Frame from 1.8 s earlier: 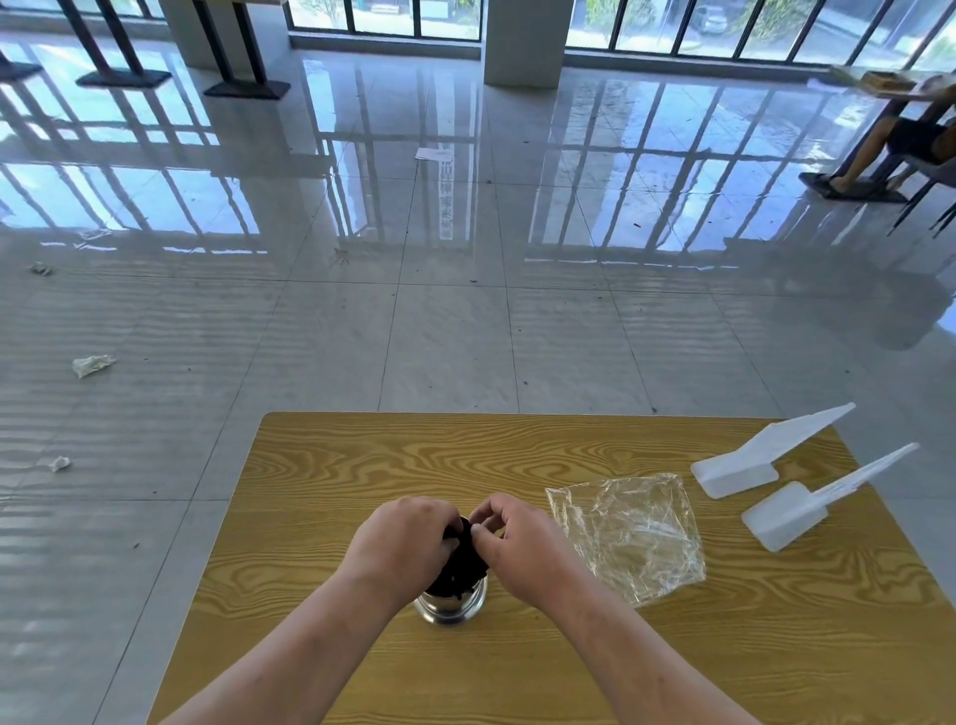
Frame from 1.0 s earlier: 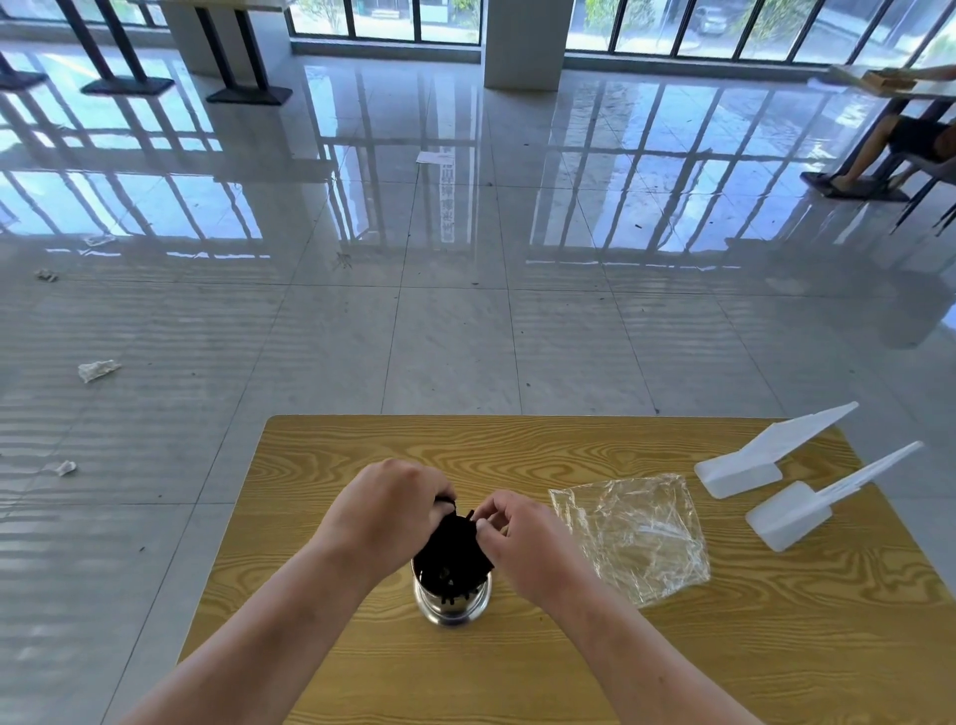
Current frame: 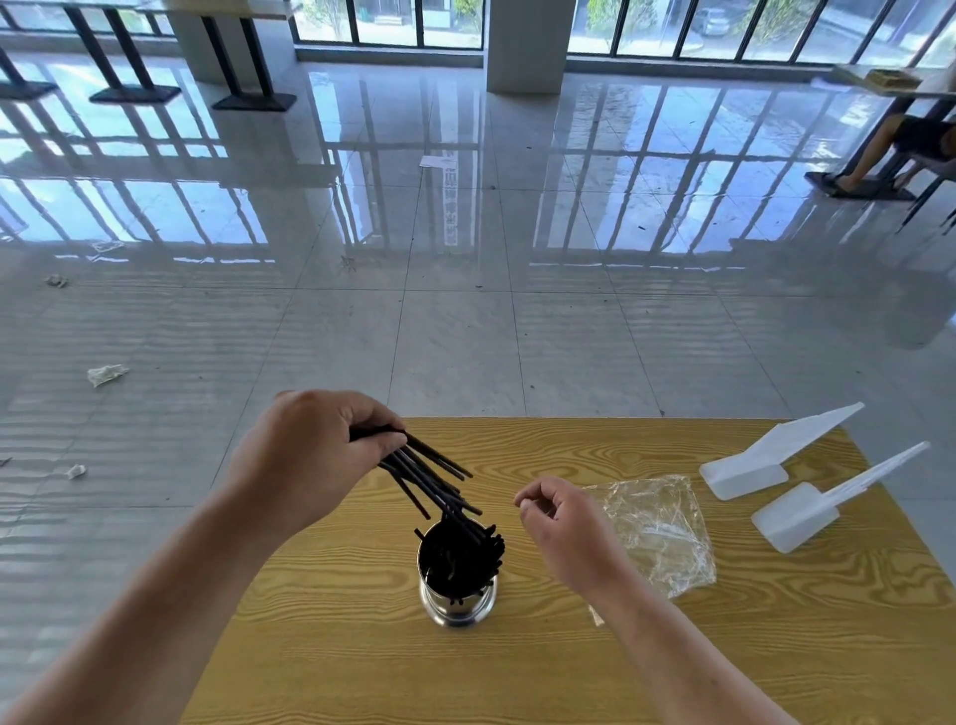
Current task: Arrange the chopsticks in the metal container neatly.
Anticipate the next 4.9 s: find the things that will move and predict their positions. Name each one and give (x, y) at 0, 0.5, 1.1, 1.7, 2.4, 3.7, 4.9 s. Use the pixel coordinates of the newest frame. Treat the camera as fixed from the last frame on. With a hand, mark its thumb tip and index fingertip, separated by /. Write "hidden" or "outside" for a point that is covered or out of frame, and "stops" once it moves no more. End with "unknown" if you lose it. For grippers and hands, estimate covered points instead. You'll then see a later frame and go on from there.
bunch of black chopsticks: (421, 472) (479, 421) (519, 476) (459, 541) hidden hidden hidden
bunch of black chopsticks: hidden hidden hidden hidden hidden (438, 509) (500, 483)
left hand: (400, 440)/(402, 433) (425, 398)/(422, 378) (438, 527)/(434, 512) (459, 589)/(452, 525) (453, 553)/(461, 548) (436, 491)/(444, 478) (435, 525)/(438, 513)
right hand: (524, 504)/(515, 513) (479, 471)/(439, 459) (498, 455)/(495, 480) (459, 516)/(460, 526) (469, 549)/(465, 539) (483, 526)/(477, 534) (491, 448)/(478, 466)

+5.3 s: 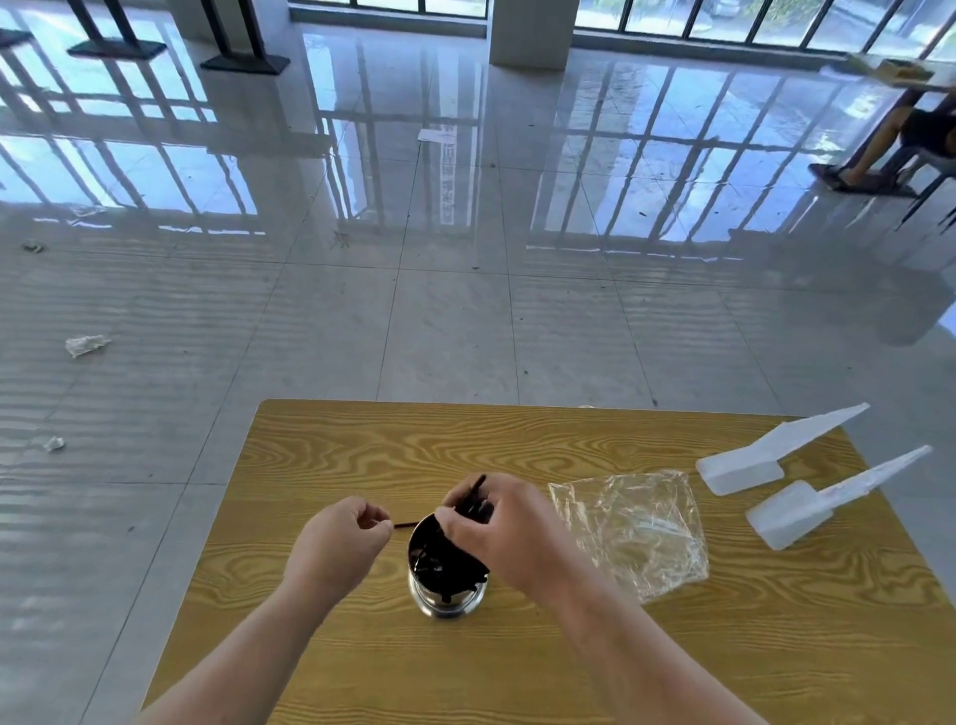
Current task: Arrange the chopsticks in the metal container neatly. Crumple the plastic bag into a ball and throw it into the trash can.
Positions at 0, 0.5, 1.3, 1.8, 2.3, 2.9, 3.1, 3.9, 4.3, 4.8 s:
single black chopstick: (403, 525) (442, 511) (499, 455) hidden hidden hidden hidden hidden hidden hidden
bunch of black chopsticks: hidden hidden hidden hidden hidden (445, 541) (433, 522) (468, 468) (495, 512) hidden
left hand: (385, 522)/(387, 526) (400, 516)/(393, 525) (439, 491)/(437, 490) (461, 615)/(450, 542) (458, 567)/(462, 551) (443, 539)/(453, 534) (421, 522)/(427, 514) (380, 476)/(387, 463) (419, 538)/(414, 521) (464, 513)/(452, 480)
right hand: (439, 509)/(446, 514) (487, 494)/(484, 512) (496, 421)/(488, 431) (465, 522)/(472, 536) (475, 554)/(474, 551) (486, 544)/(484, 554) (487, 533)/(483, 545) (495, 457)/(466, 450) (490, 478)/(485, 512) (505, 499)/(505, 509)

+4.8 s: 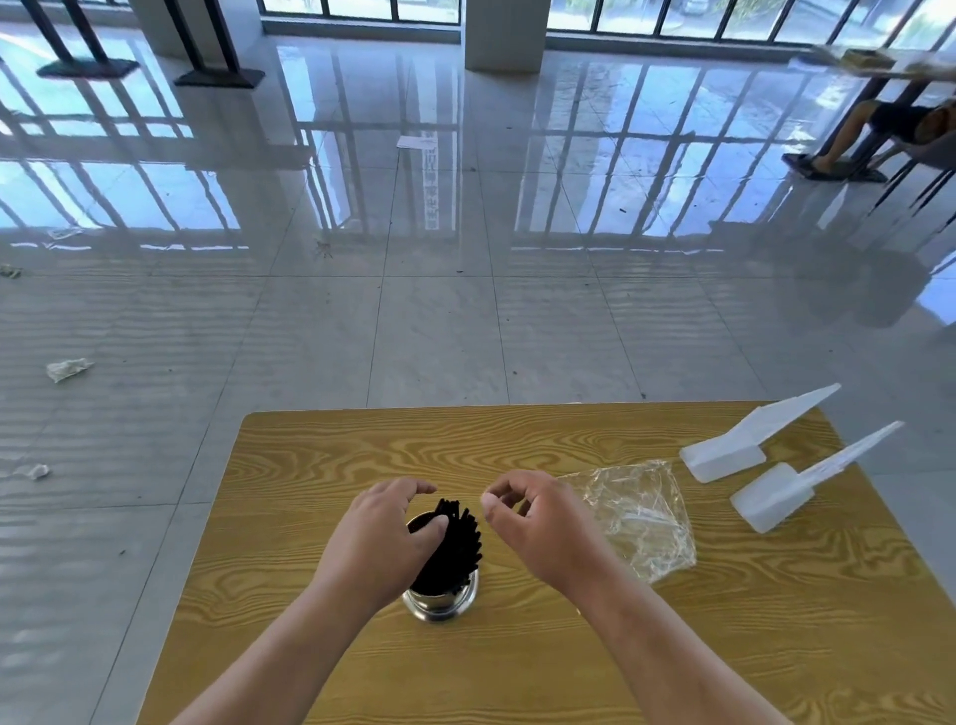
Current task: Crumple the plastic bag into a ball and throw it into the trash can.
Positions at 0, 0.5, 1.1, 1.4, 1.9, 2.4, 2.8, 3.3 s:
clear plastic bag: (630, 520) (630, 520) (632, 552) (624, 517) (632, 589) outside outside outside
left hand: (446, 513)/(434, 481) (582, 501)/(573, 463) (631, 543)/(621, 502) (649, 587)/(622, 490) (604, 598)/(612, 562) outside/(777, 716) outside outside
right hand: (484, 496)/(485, 507) (601, 516)/(621, 485) (650, 546)/(639, 542) (637, 537)/(642, 542) (638, 568)/(635, 564) (813, 713)/(755, 678) outside outside

